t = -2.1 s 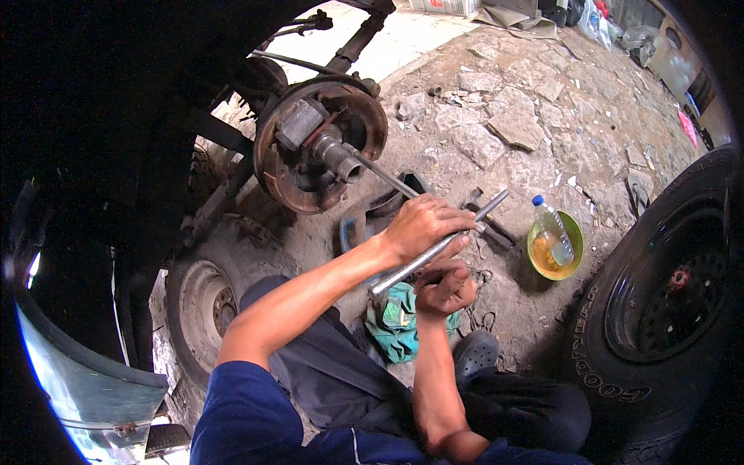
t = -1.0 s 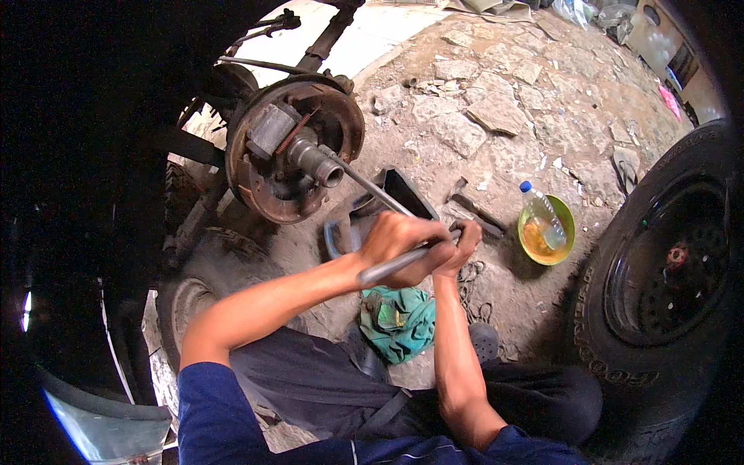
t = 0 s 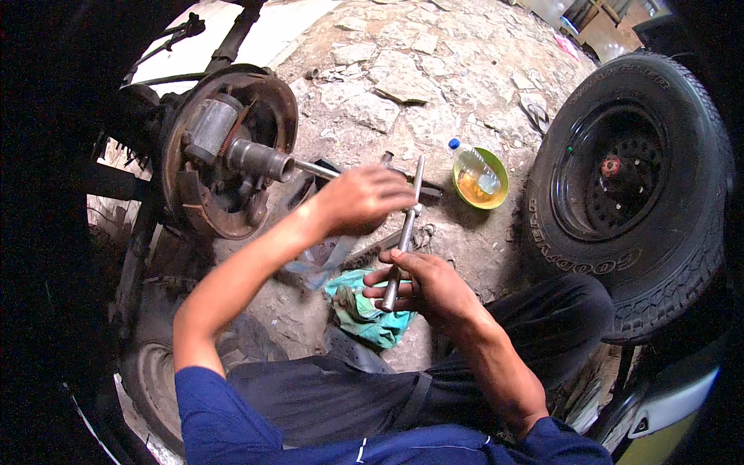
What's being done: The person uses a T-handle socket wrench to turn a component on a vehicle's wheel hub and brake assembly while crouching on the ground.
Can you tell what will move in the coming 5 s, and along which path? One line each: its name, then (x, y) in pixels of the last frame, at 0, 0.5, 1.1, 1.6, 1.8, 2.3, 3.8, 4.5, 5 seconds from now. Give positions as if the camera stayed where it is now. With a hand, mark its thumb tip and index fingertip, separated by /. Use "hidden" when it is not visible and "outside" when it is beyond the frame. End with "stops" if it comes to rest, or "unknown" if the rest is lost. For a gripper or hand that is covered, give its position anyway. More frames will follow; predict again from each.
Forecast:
left hand: (392, 209)/(414, 199) (420, 298)/(418, 277) (446, 272)/(420, 266) (454, 132)/(437, 137) (432, 166)/(428, 156) (407, 249)/(421, 230) (418, 185)/(403, 177) (428, 221)/(416, 208) (438, 275)/(432, 246)
right hand: (395, 248)/(378, 261) (437, 221)/(413, 265) (430, 173)/(413, 176) (393, 253)/(375, 279) (386, 254)/(371, 277) (387, 256)/(376, 289) (402, 244)/(374, 255) (451, 176)/(434, 195) (412, 192)/(410, 191)

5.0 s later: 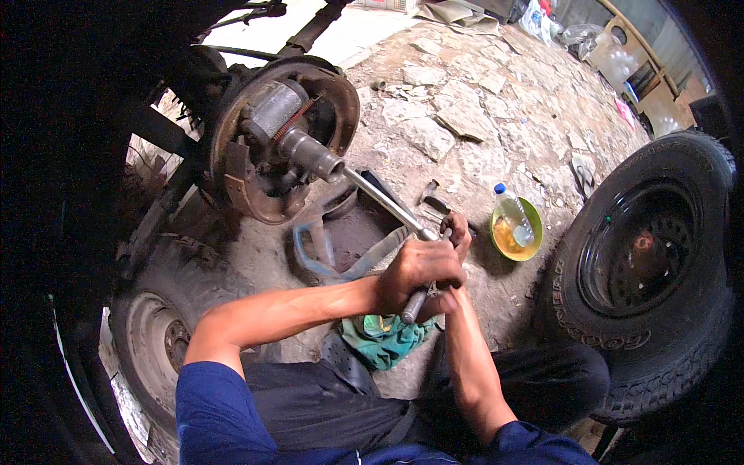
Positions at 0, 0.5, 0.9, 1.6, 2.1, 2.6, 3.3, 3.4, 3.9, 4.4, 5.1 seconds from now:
steel T-handle socket wrench: (424, 232) (445, 223) (429, 238) (426, 214) (417, 222) (441, 217) (422, 213) (418, 213) (428, 219) (426, 235) (414, 250)
left hand: (455, 312)/(455, 282) (528, 144)/(509, 143) (460, 221)/(456, 213) (450, 254)/(458, 241) (465, 281)/(443, 263) (499, 196)/(471, 173) (448, 248)/(463, 237) (448, 246)/(462, 236) (478, 264)/(458, 240) (490, 323)/(470, 291) (503, 194)/(494, 175)
right hand: (448, 225)/(446, 224) (463, 244)/(424, 257) (433, 264)/(411, 262) (473, 228)/(446, 274) (448, 230)/(446, 215) (449, 255)/(412, 285) (465, 237)/(432, 274) (471, 238)/(443, 277) (459, 224)/(448, 213) (423, 243)/(422, 235) (407, 280)/(368, 303)

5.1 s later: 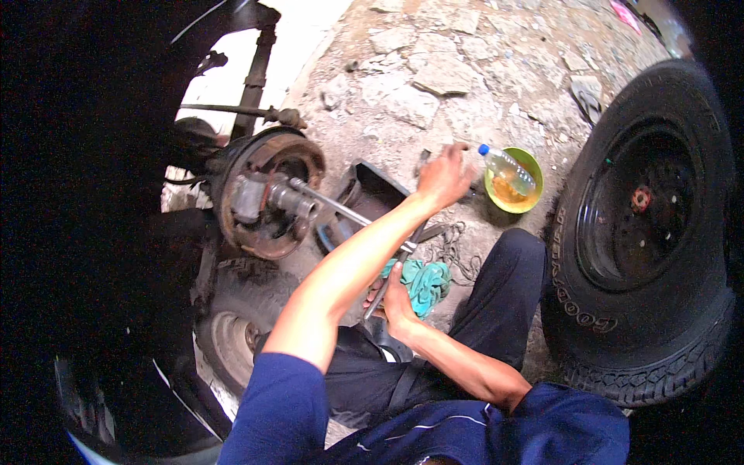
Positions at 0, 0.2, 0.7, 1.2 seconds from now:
left hand: (474, 168)/(464, 150) (474, 200)/(473, 167) (353, 302)/(376, 272) (343, 282)/(372, 279)
right hand: (399, 264)/(373, 288) (385, 263)/(368, 280) (395, 259)/(388, 279) (430, 232)/(441, 218)

